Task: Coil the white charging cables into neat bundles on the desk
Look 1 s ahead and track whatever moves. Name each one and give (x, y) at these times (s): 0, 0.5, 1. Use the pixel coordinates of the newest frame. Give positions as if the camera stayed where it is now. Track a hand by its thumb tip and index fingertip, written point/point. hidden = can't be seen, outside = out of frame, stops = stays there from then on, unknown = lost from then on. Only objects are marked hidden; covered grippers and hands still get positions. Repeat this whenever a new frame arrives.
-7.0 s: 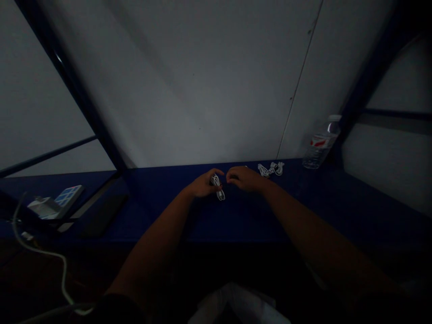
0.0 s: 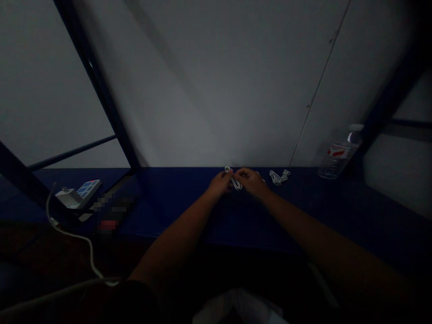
left hand: (233, 170)/(231, 173) (235, 180)/(233, 179) (236, 184)/(236, 180)
right hand: (233, 174)/(236, 177) (233, 181)/(233, 183) (236, 184)/(236, 185)

